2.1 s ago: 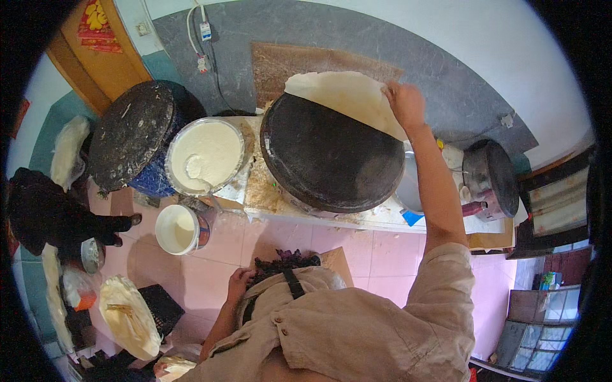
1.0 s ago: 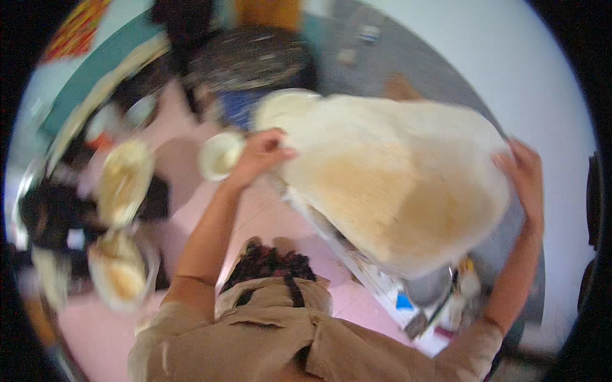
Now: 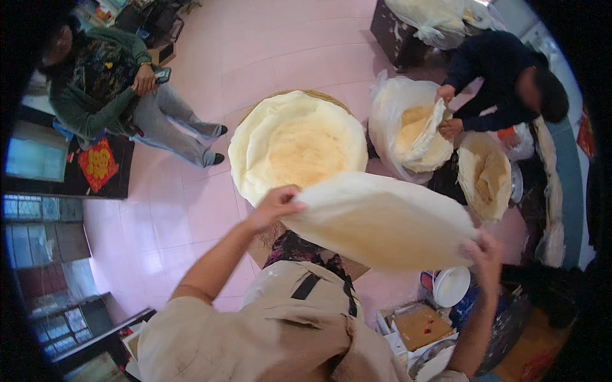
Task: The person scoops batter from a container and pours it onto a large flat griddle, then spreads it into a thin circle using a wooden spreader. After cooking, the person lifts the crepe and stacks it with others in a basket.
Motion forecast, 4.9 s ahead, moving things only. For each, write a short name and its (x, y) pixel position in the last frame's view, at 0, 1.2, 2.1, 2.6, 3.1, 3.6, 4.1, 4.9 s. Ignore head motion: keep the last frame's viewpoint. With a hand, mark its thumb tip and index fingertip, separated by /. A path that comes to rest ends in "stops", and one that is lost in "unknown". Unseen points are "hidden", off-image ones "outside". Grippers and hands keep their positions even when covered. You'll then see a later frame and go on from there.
large thin cooked crepe: (381, 222) (298, 152) (311, 155) (311, 155) (311, 155) (311, 155) (311, 155) hidden
left hand: (303, 208)/(304, 202) (245, 178)/(242, 178) (270, 204)/(270, 186) (361, 211)/(373, 203) (378, 291)/(386, 297) (335, 348)/(341, 349) (409, 333)/(414, 329) (444, 352)/(448, 349)
right hand: (467, 244)/(467, 240) (355, 157)/(353, 158) (365, 217)/(369, 211) (356, 340)/(357, 338) (273, 374)/(274, 374) outside outside outside

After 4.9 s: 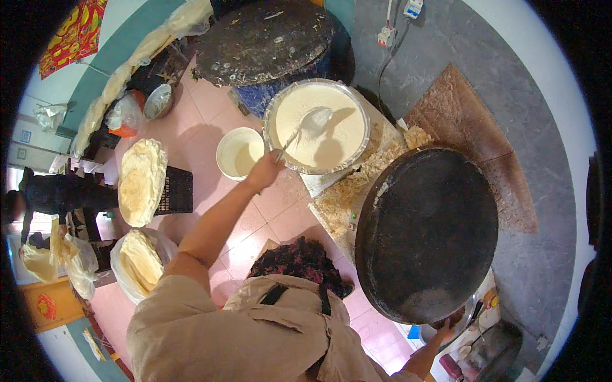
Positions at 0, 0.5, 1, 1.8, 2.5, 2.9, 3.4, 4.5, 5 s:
metal batter ladle: (300, 132) (297, 93) (290, 96) (274, 130) (277, 125) (301, 137) (308, 136) (289, 120) (319, 147)
wooden batter spreader: (449, 319) (449, 325) (442, 330) (429, 334) (433, 332) (436, 334) (445, 330) (459, 326) (454, 329)
left hand: (282, 163)/(281, 152) (272, 104)/(285, 95) (259, 108)/(271, 98) (252, 160)/(256, 151) (265, 144)/(264, 138) (295, 149)/(288, 156) (291, 155)/(306, 151) (270, 163)/(283, 154) (296, 168)/(311, 165)
right hand: (448, 320)/(454, 322) (445, 322)/(448, 325) (438, 329)/(445, 329) (429, 335)/(432, 338) (433, 334)/(437, 335) (437, 337)/(442, 338) (446, 334)/(452, 335) (461, 329)/(466, 329) (454, 332)/(457, 331)

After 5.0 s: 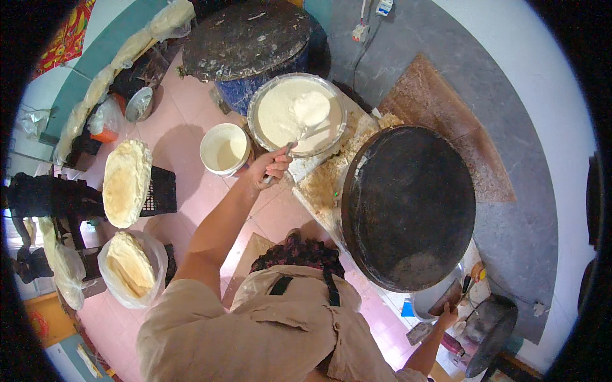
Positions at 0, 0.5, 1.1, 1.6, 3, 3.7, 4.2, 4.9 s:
metal batter ladle: (300, 131) (280, 124) (281, 95) (398, 116) (420, 136) (427, 114) (386, 101) (312, 119)
wooden batter spreader: (447, 299) (448, 298) (449, 297) (482, 243) (445, 160) (440, 137) (432, 136) (409, 133)
left hand: (281, 149)/(295, 145) (267, 140)/(277, 137) (256, 119)/(258, 120) (378, 138)/(381, 137) (403, 166)/(405, 158) (403, 148)/(408, 139) (363, 142)/(370, 132) (293, 153)/(299, 146)
right hand: (447, 303)/(450, 302) (449, 302)/(453, 303) (450, 301)/(452, 301) (480, 254)/(485, 247) (451, 173)/(455, 168) (443, 148)/(449, 145) (437, 145)/(442, 143) (418, 145)/(423, 140)

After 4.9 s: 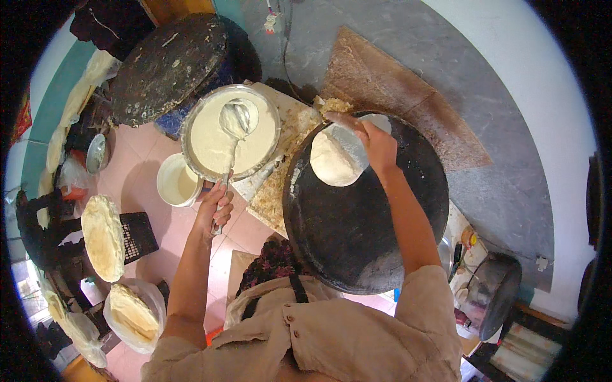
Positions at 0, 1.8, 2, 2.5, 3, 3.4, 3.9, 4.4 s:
metal batter ladle: (234, 141) (226, 161) stops
wooden batter spreader: (346, 122) (358, 231) (320, 205) (357, 237) (374, 257) (377, 270) (398, 252) (376, 279)
left hand: (222, 187)/(229, 175) (233, 295)/(240, 293) (254, 318)/(260, 315) (258, 317)/(262, 312) (263, 316)/(267, 312) (267, 313)/(270, 309) (279, 303)/(281, 299) (282, 287)/(283, 285)
right hand: (360, 133)/(364, 126) (372, 225)/(370, 217) (342, 204)/(338, 196) (378, 230)/(371, 222) (392, 247)/(385, 243) (388, 260)/(381, 258) (416, 246)/(412, 238) (380, 286)/(386, 279)

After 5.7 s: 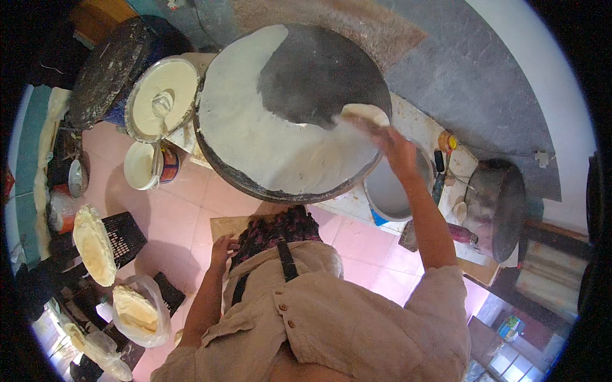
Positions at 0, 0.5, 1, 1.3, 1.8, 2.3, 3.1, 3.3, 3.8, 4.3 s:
wooden batter spreader: (367, 128) (370, 114) (361, 93) (353, 73) (365, 61) (376, 51) (327, 24) (320, 31) (304, 41) (294, 80)
left hand: (229, 235)/(234, 235) (237, 237)/(242, 237) (242, 234)/(246, 234) (250, 229)/(253, 231) (232, 222)/(236, 219) (209, 215)/(216, 216) (210, 210)/(217, 212) (211, 211)/(218, 213) (214, 209)/(221, 211) (215, 214)/(223, 216)
right hand: (378, 137)/(383, 128) (384, 121)/(386, 113) (381, 97)/(379, 89) (372, 77)/(370, 68) (364, 48)/(362, 42) (373, 57)/(382, 61) (336, 30)/(343, 23) (327, 36)/(331, 30) (317, 45)/(321, 41) (314, 79)/(313, 73)

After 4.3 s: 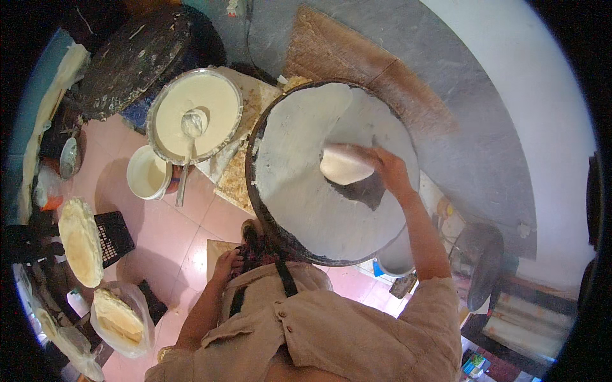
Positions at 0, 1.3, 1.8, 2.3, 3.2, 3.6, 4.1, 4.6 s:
wooden batter spreader: (351, 153) (389, 190) (374, 204) (376, 170) (405, 130) (389, 123) (345, 155) (352, 164)
left hand: (235, 252)/(239, 253) (244, 257)/(248, 256) (239, 252)/(243, 253) (240, 257)/(244, 258) (239, 258)/(242, 259) (223, 246)/(227, 247) (218, 242)/(223, 244) (218, 241)/(224, 242)
right hand: (371, 159)/(369, 152) (403, 200)/(401, 193) (387, 212)/(387, 206) (395, 181)/(394, 172) (411, 139)/(415, 129) (394, 134)/(401, 131) (365, 163)/(365, 156) (355, 171)/(360, 174)

